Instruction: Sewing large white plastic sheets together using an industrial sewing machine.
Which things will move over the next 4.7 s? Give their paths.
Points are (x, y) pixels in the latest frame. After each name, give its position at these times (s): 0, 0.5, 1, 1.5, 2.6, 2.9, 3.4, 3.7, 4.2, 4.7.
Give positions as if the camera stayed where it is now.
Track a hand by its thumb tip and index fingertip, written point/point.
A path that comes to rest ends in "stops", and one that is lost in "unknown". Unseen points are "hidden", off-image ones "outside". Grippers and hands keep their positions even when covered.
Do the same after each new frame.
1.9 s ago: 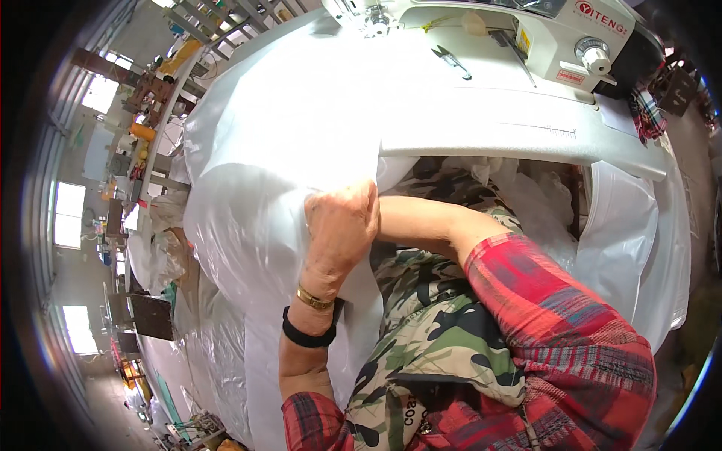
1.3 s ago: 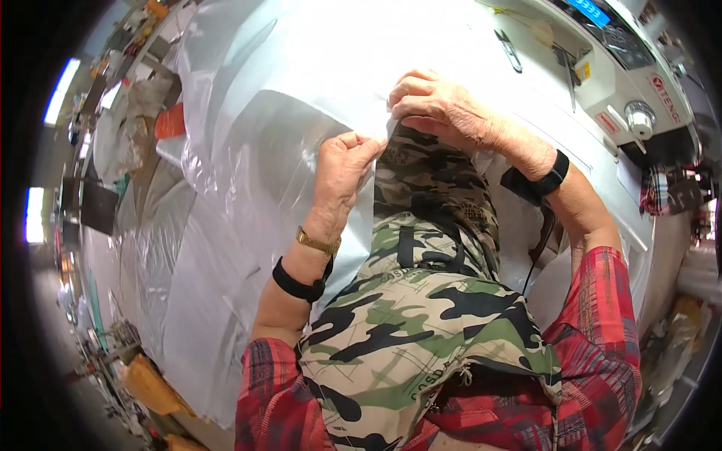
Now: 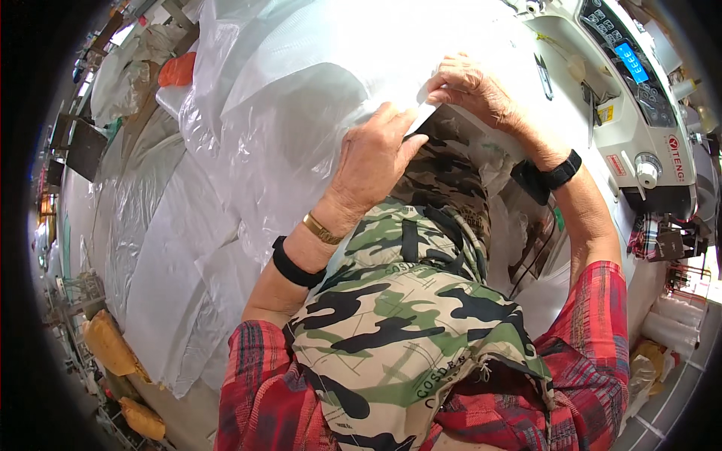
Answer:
large white woven plastic sheet: (322, 51) (346, 50) (364, 25) (354, 14) (379, 1) outside outside (356, 5) (341, 29) (329, 54)
left hand: (406, 133)/(413, 118) (416, 134)/(422, 127) (414, 126)/(422, 122) (450, 65)/(446, 61) (446, 48)/(435, 45) (451, 31)/(452, 8) (455, 33)/(454, 6) (458, 50)/(475, 28) outside (218, 97)/(212, 103)
right hand: (429, 99)/(429, 93) (453, 66)/(467, 42) (456, 63)/(474, 49) (460, 65)/(473, 49) (476, 53)/(473, 46) (474, 51)/(474, 45) (477, 53)/(475, 49) (474, 56)/(474, 47) (474, 55)/(479, 39) (508, 55)/(509, 55)

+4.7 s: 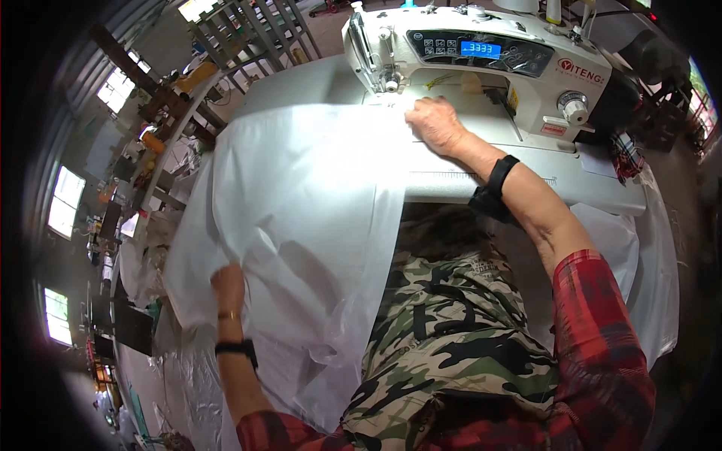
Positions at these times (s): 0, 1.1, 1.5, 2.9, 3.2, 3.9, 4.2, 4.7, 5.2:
large white woven plastic sheet: (299, 209) (287, 190) (281, 172) (305, 204) (293, 200) (285, 200) (273, 199) (281, 268) (281, 268)
clear plastic liner: hidden hidden (303, 285) (329, 254) (334, 258) (328, 278) (346, 283) (357, 303) (342, 321)
left hand: (240, 270)/(238, 275) (368, 260)/(367, 251) (258, 246)/(253, 238) (332, 230)/(307, 203) (316, 250)/(312, 250) (281, 294)/(281, 298) (264, 300)/(266, 299) (380, 343)/(377, 324) (279, 427)/(281, 423)
right hand: (414, 124)/(415, 122) (263, 235)/(254, 225) (328, 239)/(308, 210) (424, 254)/(437, 250) (381, 253)/(379, 236) (355, 299)/(356, 295) (395, 293)/(387, 295) (376, 244)/(368, 248) (375, 253)/(382, 267)

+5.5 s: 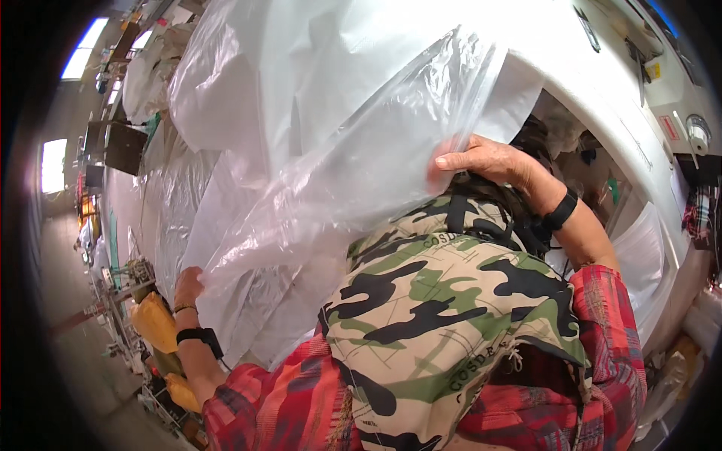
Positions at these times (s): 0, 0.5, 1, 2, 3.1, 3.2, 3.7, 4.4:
large white woven plastic sheet: (316, 62) (316, 62) (316, 62) (316, 62) (316, 62) (316, 62) (334, 8) outside
clear plastic liner: (361, 169) (428, 122) (434, 106) (433, 113) (418, 109) (414, 108) (399, 108) (339, 112)
left hand: (198, 283)/(199, 273) (422, 145)/(427, 134) (432, 146)/(419, 153) (369, 107)/(347, 121) (325, 72)/(313, 83) (320, 69)/(309, 78) (321, 63)/(304, 53) outside
right hand: (435, 162)/(428, 169) (478, 125)/(458, 125) (489, 122)/(487, 129) (522, 110)/(494, 94) (517, 151)/(517, 144) (511, 163)/(518, 151) (463, 117)/(458, 91) (404, 121)/(396, 96)

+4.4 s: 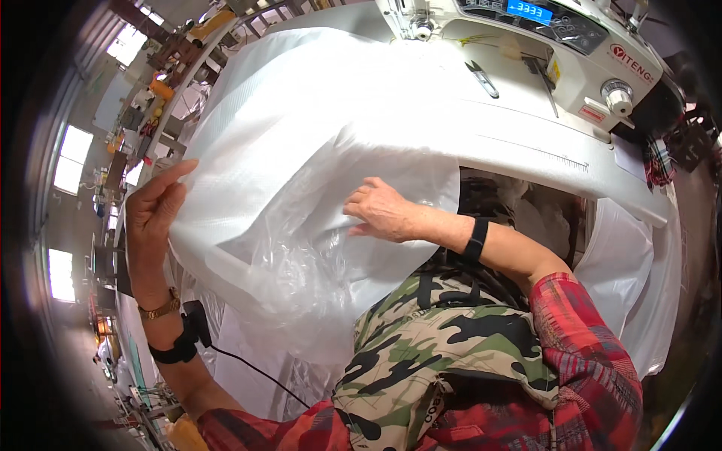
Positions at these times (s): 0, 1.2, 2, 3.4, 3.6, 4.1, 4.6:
large white woven plastic sheet: (293, 141) (314, 147) (353, 160) (350, 164) (345, 164) (337, 174) (367, 159)
clear plastic liner: (316, 242) (405, 201) (382, 235) (418, 217) (424, 212) (423, 224) hidden
left hand: (183, 184)/(190, 161) (317, 286)/(328, 273) (368, 148)/(378, 147) (396, 197)/(402, 201) (398, 200)/(406, 200) (407, 196)/(411, 196) (394, 184)/(402, 190)
right hand: (367, 235)/(356, 215) (348, 221)/(359, 245) (400, 154)/(411, 130) (428, 181)/(422, 185) (434, 188)/(435, 195) (428, 191)/(432, 194) (403, 200)/(406, 195)

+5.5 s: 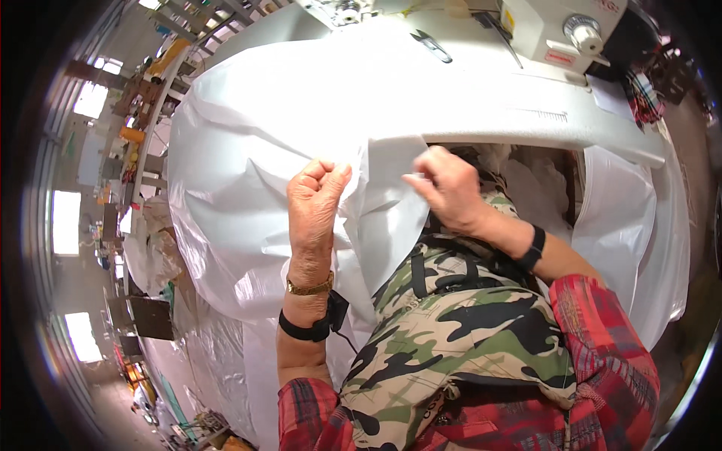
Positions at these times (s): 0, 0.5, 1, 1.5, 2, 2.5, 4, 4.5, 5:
large white woven plastic sheet: (276, 163) (273, 171) (264, 172) (250, 176) (221, 151) (229, 219) (256, 173) (251, 177) (253, 181)
left hand: (345, 163)/(343, 170) (334, 165)/(333, 172) (357, 168)/(359, 175) (346, 177)/(334, 192) (281, 159)/(280, 151) (341, 191)/(338, 195) (328, 198)/(322, 199) (326, 197)/(322, 198) (327, 198)/(322, 190)
right hand: (409, 176)/(423, 171) (438, 191)/(424, 189) (370, 225)/(386, 216) (361, 215)/(366, 207) (290, 211)/(281, 205) (370, 118)/(381, 118) (371, 60)/(361, 54) (364, 80)/(353, 77) (367, 78)/(356, 79)

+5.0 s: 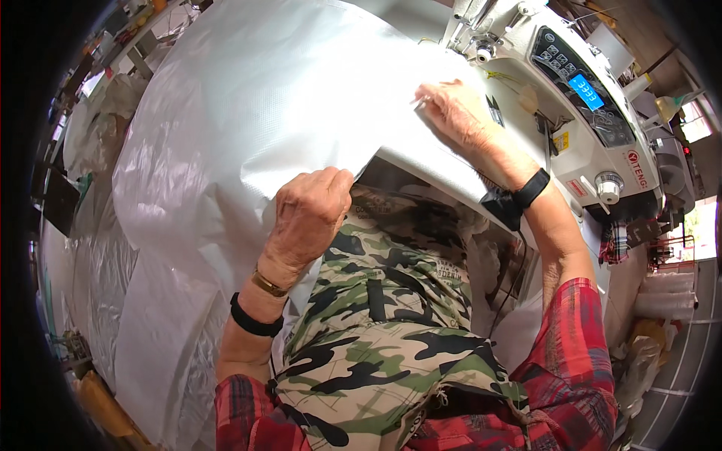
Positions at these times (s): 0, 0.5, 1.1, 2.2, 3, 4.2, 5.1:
large white woven plastic sheet: (265, 124) (267, 129) (268, 130) (264, 134) (267, 141) (289, 133) (277, 116)
left hand: (339, 192)/(342, 182) (345, 202)/(354, 183) (340, 209)/(358, 175) (355, 177)/(352, 177) (371, 200)/(375, 185) (397, 205)/(406, 191) (403, 128)/(405, 129)
right hand: (431, 105)/(421, 99) (438, 83)/(438, 80) (432, 82)/(430, 79) (429, 96)/(428, 93) (428, 91)/(426, 90) (431, 102)/(438, 91) (425, 113)/(429, 97)

